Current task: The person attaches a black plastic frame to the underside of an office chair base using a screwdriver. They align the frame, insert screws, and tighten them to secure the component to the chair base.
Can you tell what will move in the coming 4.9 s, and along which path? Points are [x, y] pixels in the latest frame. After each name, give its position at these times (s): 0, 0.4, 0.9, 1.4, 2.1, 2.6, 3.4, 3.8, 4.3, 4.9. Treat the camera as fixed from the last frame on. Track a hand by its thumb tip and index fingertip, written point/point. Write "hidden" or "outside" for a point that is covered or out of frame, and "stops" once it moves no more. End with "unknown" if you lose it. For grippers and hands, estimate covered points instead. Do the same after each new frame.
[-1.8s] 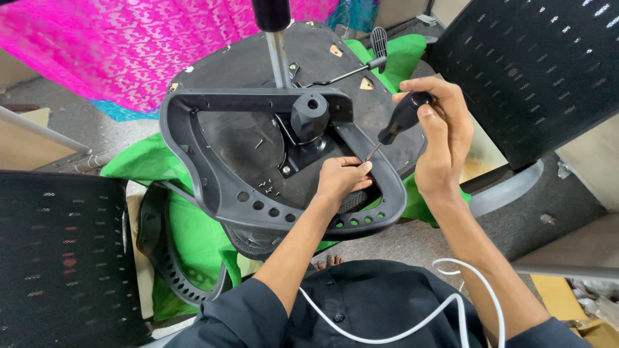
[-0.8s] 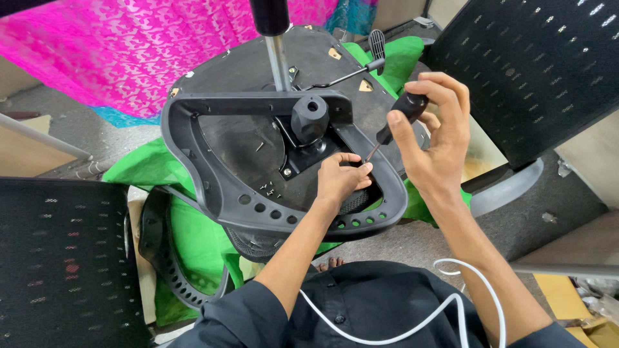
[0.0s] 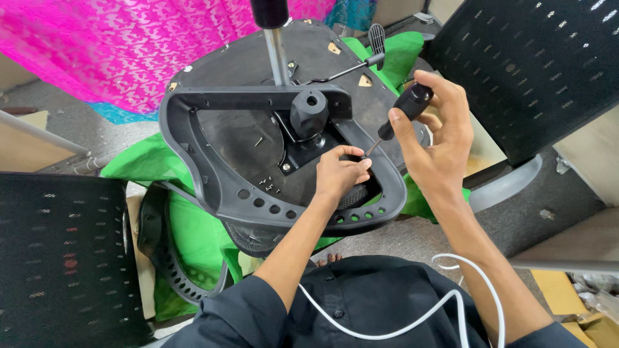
black-handled screwdriver: [397, 120] [403, 123] [409, 125] [418, 127] [398, 130] [399, 124] [367, 79] [355, 67] [347, 70] [342, 76]
left hand: [369, 162]/[362, 156] [367, 162]/[363, 152] [365, 157]/[363, 154] [355, 155]/[353, 158] [283, 173]/[278, 179] [306, 171]/[311, 166] [344, 137]/[329, 128] stops
right hand: [394, 113]/[418, 78] [407, 115]/[434, 80] [421, 119]/[454, 86] [435, 120]/[474, 90] [410, 125]/[441, 94] [400, 119]/[429, 92] [367, 71]/[386, 32] [356, 56]/[363, 13] [348, 57]/[344, 23] [353, 20]/[339, 29]

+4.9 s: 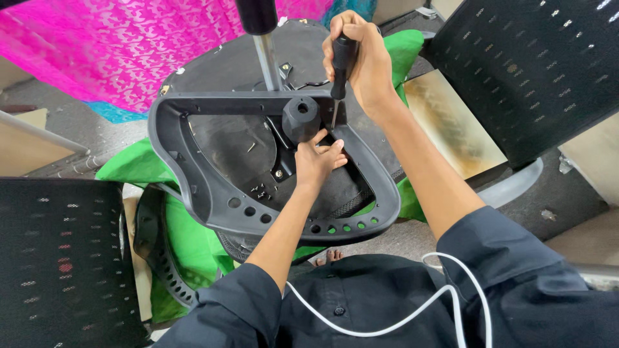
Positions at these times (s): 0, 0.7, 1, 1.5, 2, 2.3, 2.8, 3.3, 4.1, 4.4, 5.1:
right hand: [351, 25]/[337, 32] [353, 29]/[335, 36] [353, 33]/[335, 46] [360, 34]/[339, 44] [354, 39]/[332, 48] [364, 27]/[340, 50] [339, 53]/[326, 55] [336, 54]/[333, 49] [329, 53]/[335, 29] [341, 45]/[340, 29] [330, 53]/[332, 38]

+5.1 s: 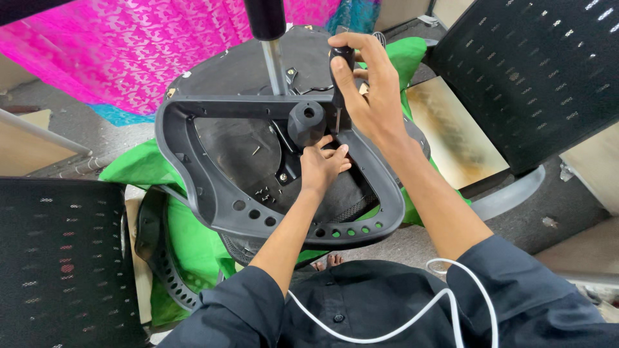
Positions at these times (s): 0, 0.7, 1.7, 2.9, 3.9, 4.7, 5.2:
black-handled screwdriver: [339, 89] [342, 89] [342, 90] [343, 90] [353, 86] [354, 89] [357, 87]
right hand: [333, 61]/[336, 47] [343, 61]/[341, 44] [343, 64]/[344, 46] [340, 58]/[346, 47] [364, 49]/[359, 41] [370, 57]/[357, 49] [369, 62]/[366, 43]

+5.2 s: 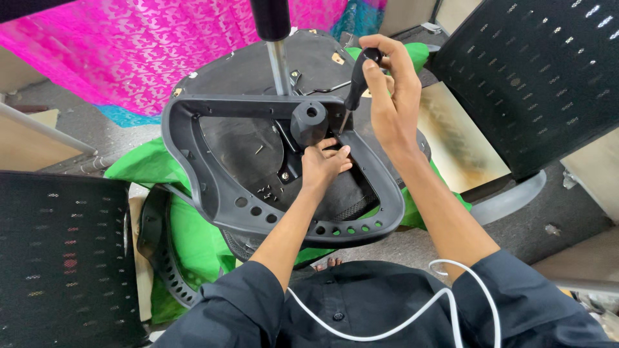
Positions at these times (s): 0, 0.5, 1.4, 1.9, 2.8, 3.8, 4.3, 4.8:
left hand: [347, 147]/[337, 141] [362, 140]/[345, 140] [347, 141]/[346, 142] stops
right hand: [368, 65]/[364, 46] [343, 80]/[354, 52] [356, 77]/[360, 46] [347, 77]/[356, 51] [380, 81]/[365, 59] [369, 85]/[372, 49] [358, 88]/[366, 61] [363, 91]/[369, 61]

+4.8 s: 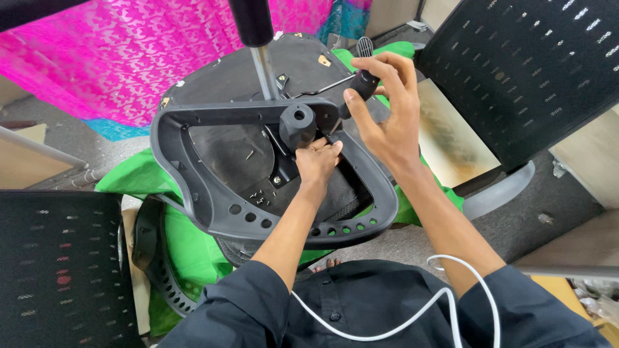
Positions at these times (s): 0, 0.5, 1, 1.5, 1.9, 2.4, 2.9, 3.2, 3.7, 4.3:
black-handled screwdriver: [350, 102] [355, 101] [374, 101] [381, 113] [383, 119] [366, 128] [372, 146] [380, 161] [376, 149] [370, 136]
black plastic armrest frame with holes: [246, 212] [247, 211] [250, 210] [241, 216] [241, 216] [241, 216] [241, 216] [243, 216] [262, 220] [324, 219]
left hand: [340, 142]/[337, 141] [341, 142]/[333, 139] [344, 145]/[323, 134] [339, 155]/[336, 150] [289, 179]/[286, 170] [266, 193]/[268, 176] [189, 183]/[170, 165] [173, 174]/[203, 175] [218, 191]/[223, 192] [282, 223]/[288, 216]
right hand: [352, 94]/[357, 65] [365, 97]/[366, 59] [389, 97]/[397, 59] [407, 99]/[420, 60] [409, 107]/[423, 71] [387, 118]/[398, 84] [405, 121]/[414, 105] [413, 135]/[418, 125] [417, 119]/[421, 110] [408, 104]/[412, 89]

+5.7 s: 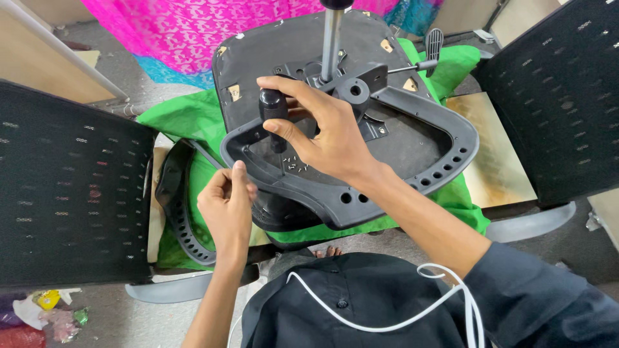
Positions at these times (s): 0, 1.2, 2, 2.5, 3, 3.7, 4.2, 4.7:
black-handled screwdriver: [276, 120] [248, 136] [266, 144] [246, 146] [252, 137] [251, 153] [249, 155] [247, 162]
black plastic armrest frame with holes: [353, 201] [352, 198] [344, 206] [356, 199] [365, 197] [364, 199] [367, 198] [370, 197]
left hand: [239, 165]/[249, 187] [272, 158]/[270, 149] [291, 165]/[272, 159] [284, 164]/[268, 147] [277, 168]/[275, 151] [285, 179]/[270, 153] [284, 175]/[276, 162] [286, 180]/[274, 158]
right hand: [265, 126]/[263, 79] [257, 144]/[221, 128] [239, 120]/[260, 147] [242, 171]/[227, 141] [260, 145]/[228, 116] [259, 173]/[231, 142] [264, 159]/[238, 129] [263, 173]/[234, 148]

